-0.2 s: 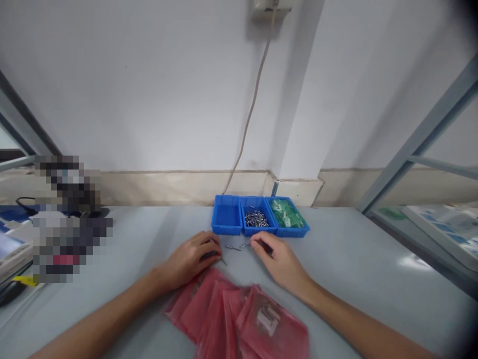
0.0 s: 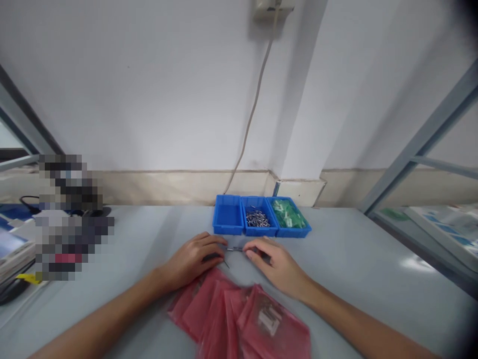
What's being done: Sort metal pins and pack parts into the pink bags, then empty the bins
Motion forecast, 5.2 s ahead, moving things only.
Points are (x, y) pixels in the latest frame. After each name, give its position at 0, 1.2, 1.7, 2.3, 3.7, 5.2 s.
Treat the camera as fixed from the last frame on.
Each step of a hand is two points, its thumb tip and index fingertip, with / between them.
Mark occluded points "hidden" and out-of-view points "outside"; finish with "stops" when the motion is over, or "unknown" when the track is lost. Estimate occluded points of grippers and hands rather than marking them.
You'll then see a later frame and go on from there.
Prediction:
small metal pin with thin wire: (239, 249) (244, 245) (247, 244) (253, 242) hidden hidden
left hand: (221, 258)/(224, 261) (225, 265)/(228, 268) (219, 252)/(219, 256) (218, 251)/(221, 253) (217, 252)/(225, 250) (211, 250)/(225, 247)
right hand: (249, 251)/(243, 253) (251, 244)/(248, 252) (254, 243)/(253, 249) (257, 242)/(255, 245) stops

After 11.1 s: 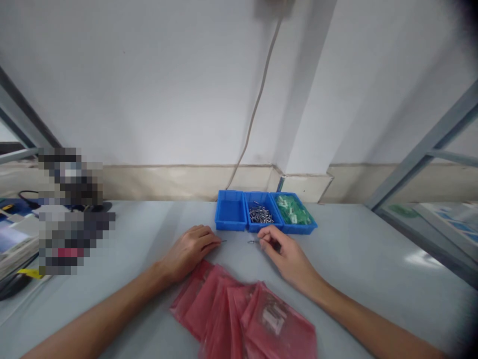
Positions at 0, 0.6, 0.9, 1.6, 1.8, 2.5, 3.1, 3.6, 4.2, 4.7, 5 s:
left hand: (217, 243)/(221, 245) (218, 244)/(218, 245) (217, 242)/(222, 242) (217, 241)/(222, 242) (216, 239)/(221, 240) (213, 236)/(222, 233) (214, 235)/(219, 233) (217, 242)/(221, 242) stops
right hand: (262, 239)/(259, 240) (261, 240)/(259, 243) (260, 240)/(259, 243) (261, 240)/(259, 244) (260, 240)/(259, 244) (263, 239)/(258, 243) (265, 242)/(265, 249) (263, 242)/(262, 250) (261, 243)/(261, 251) (262, 237)/(260, 244) (262, 237)/(258, 244)

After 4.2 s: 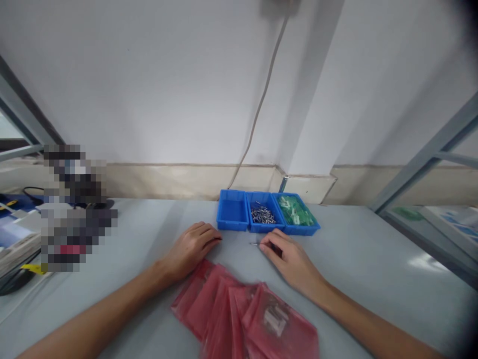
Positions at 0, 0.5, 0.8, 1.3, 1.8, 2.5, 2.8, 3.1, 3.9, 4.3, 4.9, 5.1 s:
small metal pin with thin wire: (221, 240) hidden hidden hidden hidden (218, 241) (219, 243) (214, 245) (216, 249) stops
small metal pin with thin wire: (255, 243) (258, 238) (258, 236) (263, 233) (262, 234) (261, 237) (262, 238) (262, 237) (258, 241) (264, 233) (259, 240) (258, 241)
left hand: (219, 241)/(222, 241) (218, 241)/(222, 239) (218, 241)/(222, 239) (218, 241)/(223, 239) (221, 241)/(217, 244) (218, 236)/(215, 241) (218, 235)/(213, 243) (217, 234)/(209, 245) stops
right hand: (263, 243)/(263, 252) (264, 238)/(261, 245) (264, 238)/(260, 245) (267, 236)/(266, 246) (266, 238)/(264, 247) (266, 242)/(264, 249) (266, 242)/(264, 248) (267, 241)/(265, 247) (266, 244)/(262, 246) (267, 236)/(262, 240) (266, 243)/(267, 245) (265, 245)/(265, 248)

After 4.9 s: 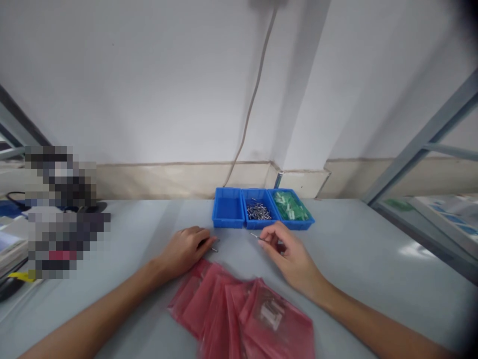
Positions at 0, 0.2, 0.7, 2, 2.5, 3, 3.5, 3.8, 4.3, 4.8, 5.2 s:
small metal pin with thin wire: (255, 236) (254, 238) (260, 227) (226, 243) (230, 253) (230, 258) (231, 261) (235, 255) (236, 256) (238, 254) (241, 251)
left hand: (214, 238)/(207, 247) (214, 238)/(207, 247) (214, 238)/(207, 247) (218, 246)/(211, 252) (223, 255)/(212, 258) (224, 258)/(217, 261) (227, 262)/(219, 262) (226, 261)/(216, 261) (227, 261)/(218, 262) (225, 257)/(222, 258) (224, 261)/(219, 260)
right hand: (262, 239)/(263, 242) (260, 241)/(261, 244) (263, 231)/(260, 237) (252, 259)/(240, 258) (249, 260)/(238, 263) (244, 266)/(231, 267) (244, 262)/(233, 268) (248, 254)/(239, 263) (247, 258)/(241, 260) (248, 255)/(243, 258) (250, 249)/(248, 253)

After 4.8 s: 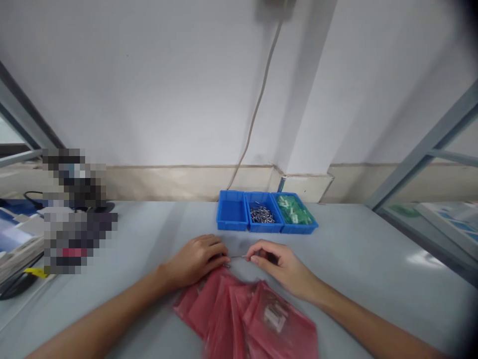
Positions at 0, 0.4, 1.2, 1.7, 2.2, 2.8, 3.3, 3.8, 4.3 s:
small metal pin with thin wire: (242, 256) (245, 254) (265, 248) (266, 240) (261, 236) stops
left hand: (229, 259)/(225, 259) (228, 263)/(222, 261) (224, 250)/(221, 251) (223, 248)/(220, 250) (223, 250)/(221, 251) (222, 246)/(220, 250) (219, 242)/(215, 248) (218, 241)/(216, 246) (217, 238)/(216, 243)
right hand: (251, 257)/(247, 260) (254, 251)/(252, 255) (259, 248)/(267, 248) (262, 239)/(266, 239) (262, 237)/(259, 232) (261, 238)/(258, 240) stops

